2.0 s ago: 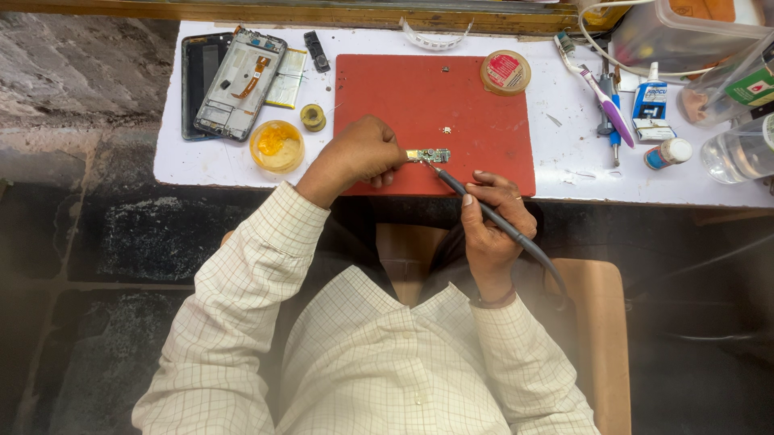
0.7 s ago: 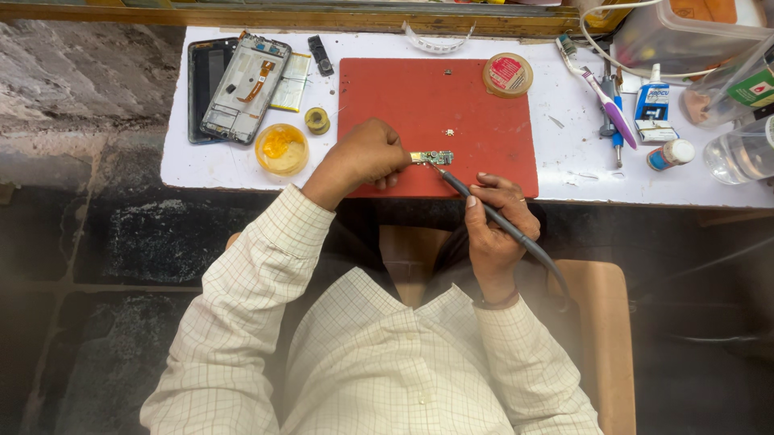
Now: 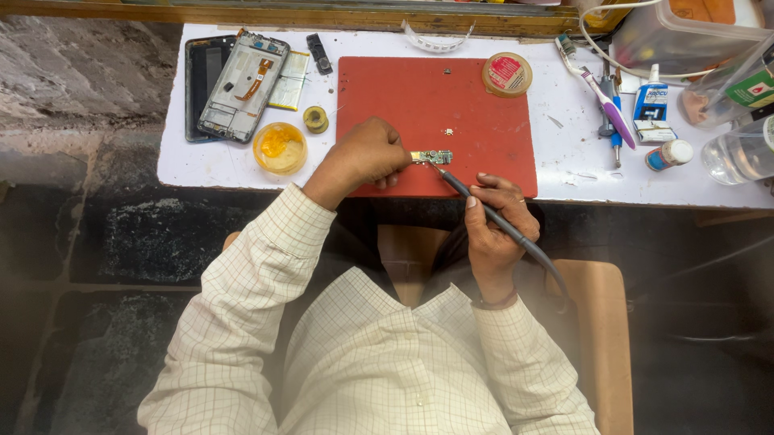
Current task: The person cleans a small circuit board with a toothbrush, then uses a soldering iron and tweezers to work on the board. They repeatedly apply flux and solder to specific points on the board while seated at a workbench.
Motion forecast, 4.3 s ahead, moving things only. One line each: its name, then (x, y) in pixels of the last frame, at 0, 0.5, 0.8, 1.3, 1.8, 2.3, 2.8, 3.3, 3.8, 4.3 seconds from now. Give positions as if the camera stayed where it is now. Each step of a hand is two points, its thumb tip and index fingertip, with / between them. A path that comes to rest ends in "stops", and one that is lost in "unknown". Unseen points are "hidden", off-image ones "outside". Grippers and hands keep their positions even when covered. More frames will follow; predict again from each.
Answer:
metal tweezers: hidden hidden hidden hidden (411, 167) hidden hidden hidden (399, 150) (399, 146)
left hand: (408, 158)/(395, 169) (408, 158)/(395, 169) (407, 158)/(395, 168) (405, 160)/(392, 169) (404, 160)/(396, 169) (411, 158)/(399, 167) (413, 158)/(398, 168) (411, 159)/(393, 167) (390, 151)/(382, 161) (400, 145)/(384, 158)

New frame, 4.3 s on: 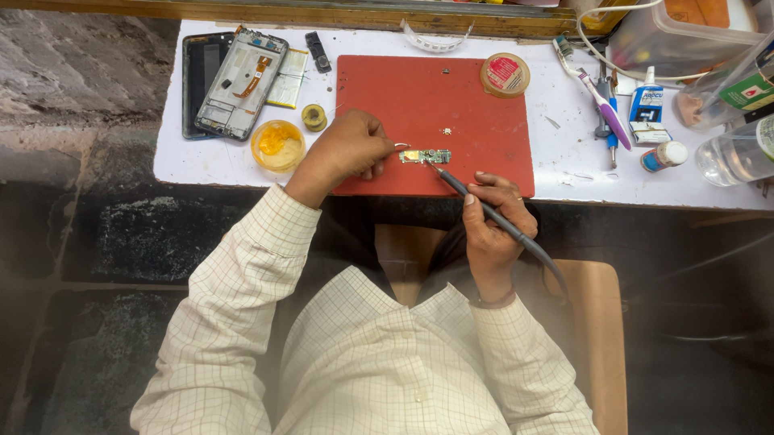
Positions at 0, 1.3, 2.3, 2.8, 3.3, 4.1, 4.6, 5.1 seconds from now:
black soldering iron: (486, 209) (509, 207) (510, 219) (521, 225) (511, 231) (514, 236) (488, 207) (490, 199)
metal tweezers: (397, 145) (364, 105) stops
left hand: (398, 144)/(382, 157) (412, 157)/(403, 138) (405, 158)/(401, 146) (401, 165)/(396, 157) (403, 168)/(399, 159) (405, 166)/(398, 156) (405, 159)/(401, 150) (406, 157)/(404, 152)
right hand: (470, 196)/(471, 190) (503, 199)/(507, 190) (508, 217)/(508, 206) (518, 224)/(519, 211) (511, 231)/(514, 218) (511, 237)/(513, 224) (482, 202)/(483, 191) (478, 194)/(479, 183)

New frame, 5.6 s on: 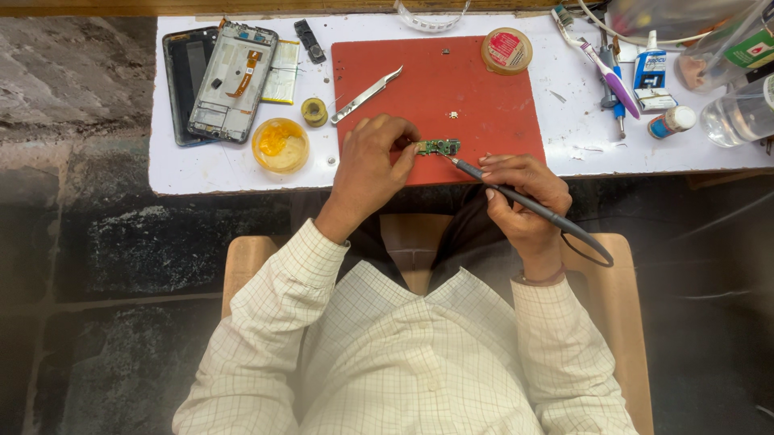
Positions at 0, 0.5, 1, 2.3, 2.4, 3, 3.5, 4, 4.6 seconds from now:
right hand: (489, 188)/(487, 178) (486, 188)/(484, 178) (487, 188)/(485, 178) (491, 177)/(491, 168) stops

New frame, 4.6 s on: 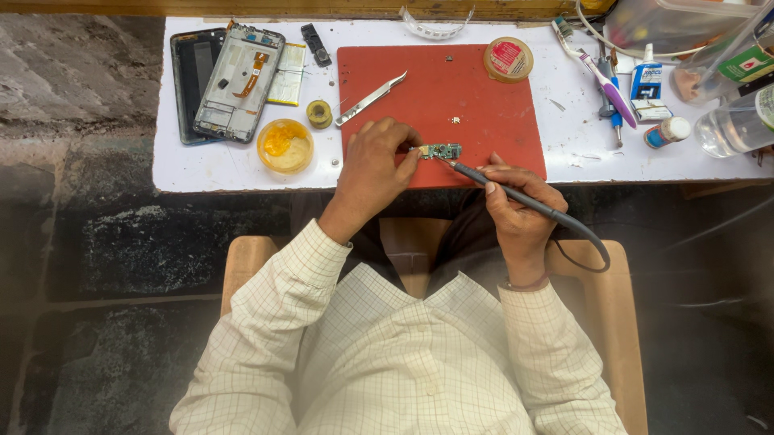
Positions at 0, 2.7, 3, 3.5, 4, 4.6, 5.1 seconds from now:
black soldering iron: (503, 190) hidden (638, 137) (530, 113) (511, 125) stops
round tub with red label: (508, 59) (508, 59) (508, 59) (508, 59) (508, 59) (504, 50) (522, 39)

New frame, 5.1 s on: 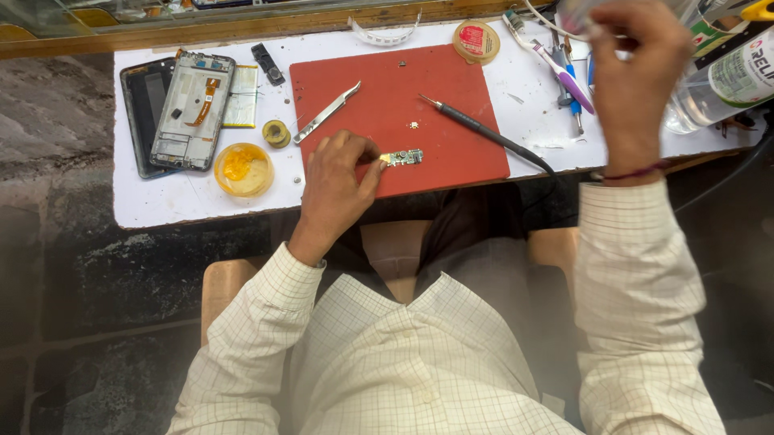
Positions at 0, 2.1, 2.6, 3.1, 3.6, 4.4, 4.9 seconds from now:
purple and white toothbrush: (553, 65) hidden hidden hidden (441, 293) (430, 195) (434, 197)
left hand: (381, 163)/(374, 158) (385, 162)/(379, 157) (385, 163)/(380, 155) (386, 163)/(378, 156) (378, 170)/(381, 164) stops

